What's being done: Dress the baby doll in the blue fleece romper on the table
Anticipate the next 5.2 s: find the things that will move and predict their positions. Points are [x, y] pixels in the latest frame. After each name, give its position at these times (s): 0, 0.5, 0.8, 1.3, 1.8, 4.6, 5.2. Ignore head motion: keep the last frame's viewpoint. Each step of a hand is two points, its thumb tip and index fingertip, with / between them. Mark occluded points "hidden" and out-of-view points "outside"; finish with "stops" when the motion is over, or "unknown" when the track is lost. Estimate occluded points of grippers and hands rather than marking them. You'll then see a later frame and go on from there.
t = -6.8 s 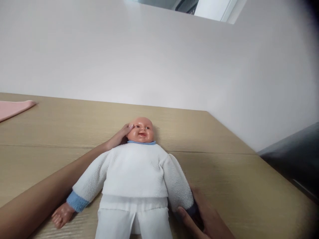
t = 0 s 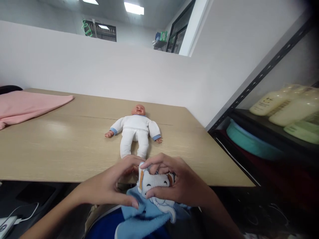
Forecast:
blue fleece romper: [149, 207] [128, 182] [135, 174] [131, 180] [134, 188] [138, 157] [135, 161]
left hand: [137, 204]/[146, 168] [138, 163]/[132, 160] [129, 161]/[131, 137] [130, 150]/[134, 149] [121, 162]/[130, 165] [121, 143]/[119, 144] [135, 156]/[142, 146]
right hand: [145, 198]/[141, 169] [140, 192]/[138, 167] [146, 157]/[146, 144] [132, 174]/[125, 156] [141, 216]/[118, 193] [138, 151]/[138, 145] [145, 158]/[144, 158]

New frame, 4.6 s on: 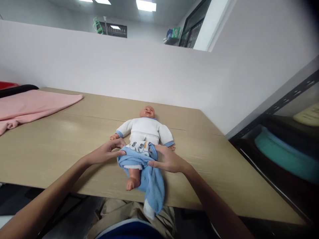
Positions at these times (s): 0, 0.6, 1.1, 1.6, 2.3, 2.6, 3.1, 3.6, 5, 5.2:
blue fleece romper: [146, 169] [144, 173] [149, 171] [152, 166] [151, 159] [150, 159] [157, 177] [158, 180] [152, 168] [153, 166]
left hand: [127, 152]/[125, 152] [143, 172]/[151, 157] [147, 164]/[152, 159] [154, 153]/[154, 158] [149, 153]/[150, 158] [154, 154]/[153, 156] [150, 178]/[153, 168] [147, 176]/[153, 162] [151, 168]/[157, 154] [151, 166]/[156, 155]
right hand: [146, 164]/[147, 154] [155, 175]/[154, 173] [166, 185]/[162, 180] [166, 183]/[151, 175] unknown

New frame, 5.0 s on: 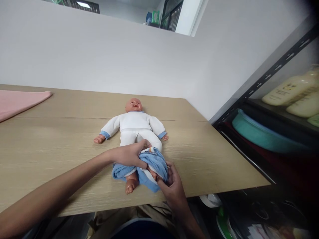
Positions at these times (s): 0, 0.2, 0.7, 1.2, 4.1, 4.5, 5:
blue fleece romper: [147, 166] [148, 164] [143, 160] [141, 156] [138, 143] [139, 146] [139, 141]
left hand: [146, 167]/[151, 151] [146, 165]/[150, 152] [152, 161]/[143, 157] [136, 161]/[129, 153] [125, 128]/[125, 128] [123, 127]/[124, 128] [129, 116]/[129, 121]
right hand: [154, 173]/[159, 164] [156, 170]/[162, 159] [157, 162]/[154, 152] [151, 145]/[153, 143] [153, 128]/[150, 127] [153, 127]/[152, 128] [147, 121]/[147, 121]

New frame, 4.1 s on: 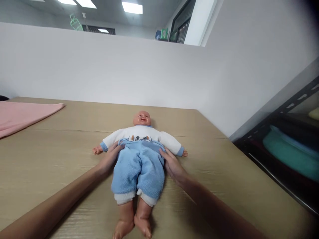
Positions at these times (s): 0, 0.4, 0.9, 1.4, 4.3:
blue fleece romper: [139, 165] [140, 169] [140, 164] [139, 168] [146, 171]
left hand: [126, 146]/[126, 145] [123, 145]/[124, 145] [129, 133]/[130, 138] [124, 141]/[123, 144] [126, 143]/[125, 150]
right hand: [158, 148]/[155, 145] [158, 146]/[156, 147] [150, 139]/[151, 138] [158, 147]/[154, 144] [162, 146]/[164, 152]

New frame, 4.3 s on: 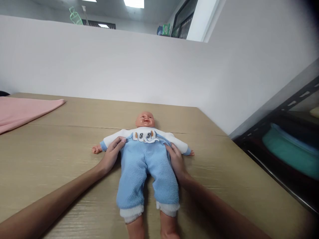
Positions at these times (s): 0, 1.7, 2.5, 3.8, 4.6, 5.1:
blue fleece romper: [147, 166] [142, 158] [137, 153] [143, 158] [146, 158] [146, 158]
left hand: [127, 139]/[127, 146] [127, 137]/[129, 135] [122, 131]/[123, 130] [124, 124]/[123, 129] [130, 129]/[128, 132] unknown
right hand: [163, 143]/[164, 149] [119, 135]/[118, 134] [130, 128]/[127, 125] [134, 131]/[137, 127] [143, 129]/[147, 127] [143, 127]/[148, 126]

